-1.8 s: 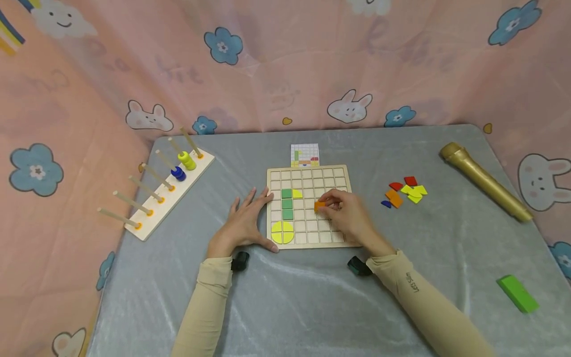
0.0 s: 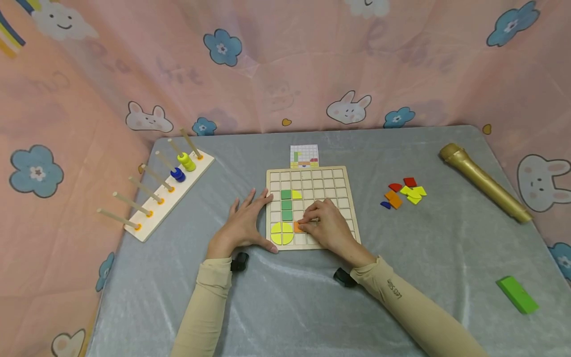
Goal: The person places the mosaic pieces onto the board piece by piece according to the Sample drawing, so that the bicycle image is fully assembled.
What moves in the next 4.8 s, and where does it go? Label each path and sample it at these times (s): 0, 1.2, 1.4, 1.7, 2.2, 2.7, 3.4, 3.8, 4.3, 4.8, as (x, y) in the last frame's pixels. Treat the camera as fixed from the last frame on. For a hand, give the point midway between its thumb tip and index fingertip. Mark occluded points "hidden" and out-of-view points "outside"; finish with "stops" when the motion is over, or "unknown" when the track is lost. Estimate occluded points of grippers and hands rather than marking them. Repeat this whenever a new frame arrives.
orange square tile: (395, 201) (395, 201) (393, 200) (392, 202) (387, 200) (354, 200) (315, 215) (311, 224) stops
right hand: (307, 225) (394, 196) (398, 199) (396, 201) (389, 201) (360, 199) (322, 215) (316, 223) (317, 224) (342, 205)

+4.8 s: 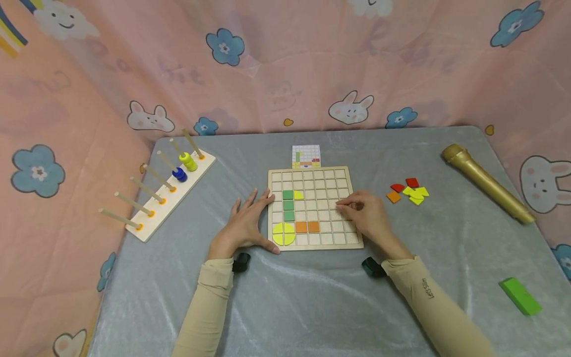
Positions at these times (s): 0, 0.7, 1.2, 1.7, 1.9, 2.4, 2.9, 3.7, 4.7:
orange square tile: (393, 197) (394, 196) (394, 195) (367, 196) (350, 202) (326, 222) stops
right hand: (344, 206) (399, 195) (402, 197) (375, 196) (358, 202) (334, 219) (332, 222) (353, 206) (388, 205)

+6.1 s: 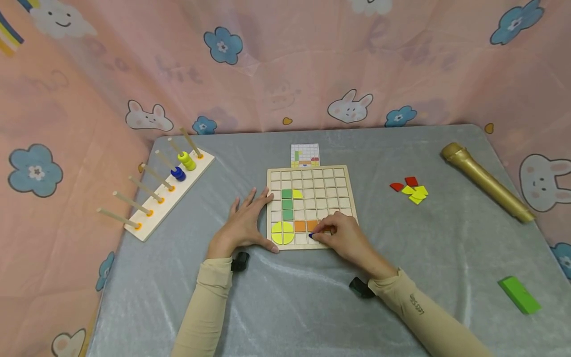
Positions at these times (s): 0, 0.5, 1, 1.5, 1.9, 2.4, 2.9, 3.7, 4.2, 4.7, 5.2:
yellow quarter-circle tile: (418, 194) (418, 194) (418, 194) (418, 194) (418, 194) (419, 198) (388, 195) (338, 223) stops
right hand: (320, 235) (321, 235) (335, 218) (381, 192) (408, 192) (420, 194) (390, 196) (346, 219) (342, 222) (343, 220) (379, 198)

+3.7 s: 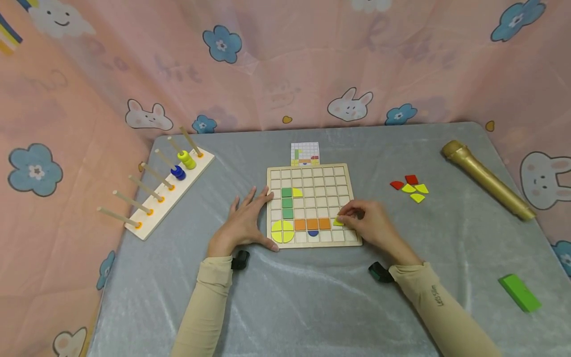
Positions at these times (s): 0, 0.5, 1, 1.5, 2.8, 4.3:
yellow quarter-circle tile: (422, 188) (422, 188) (422, 188) (422, 188) (420, 189) (349, 221)
right hand: (346, 217) (342, 221) (343, 219) (379, 196) (427, 188) (356, 218)

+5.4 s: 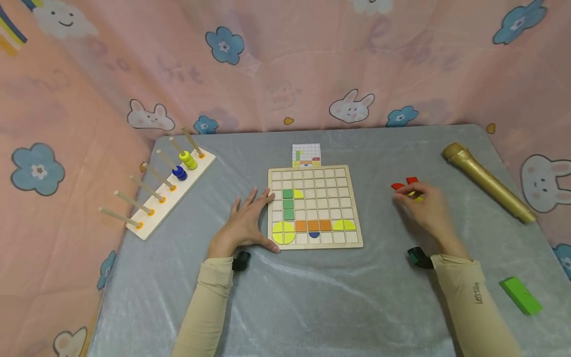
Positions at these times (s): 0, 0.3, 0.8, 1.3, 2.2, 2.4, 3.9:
yellow quarter-circle tile: (418, 199) (416, 199) (418, 201) (409, 199) (353, 234) stops
right hand: (402, 195) (423, 197) (424, 200) (411, 195) (360, 231) (359, 232) (412, 191)

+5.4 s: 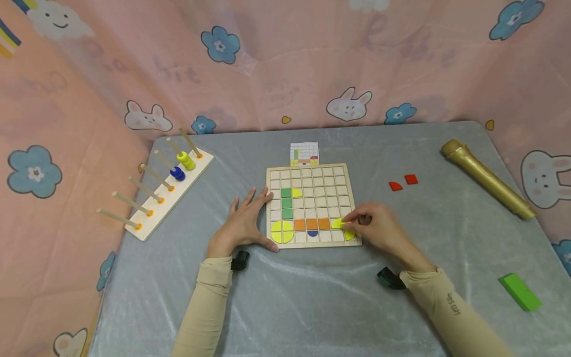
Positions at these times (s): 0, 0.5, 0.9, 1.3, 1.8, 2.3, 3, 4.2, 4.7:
yellow quarter-circle tile: (341, 223) (337, 234) stops
red square tile: (411, 178) (411, 178) (411, 178) (411, 178) (411, 179) (411, 179) (386, 182) (346, 210) (346, 211)
right hand: (352, 224) (344, 232) (346, 232) (356, 218) (402, 182) (417, 177) (397, 181) (355, 206) (354, 210)

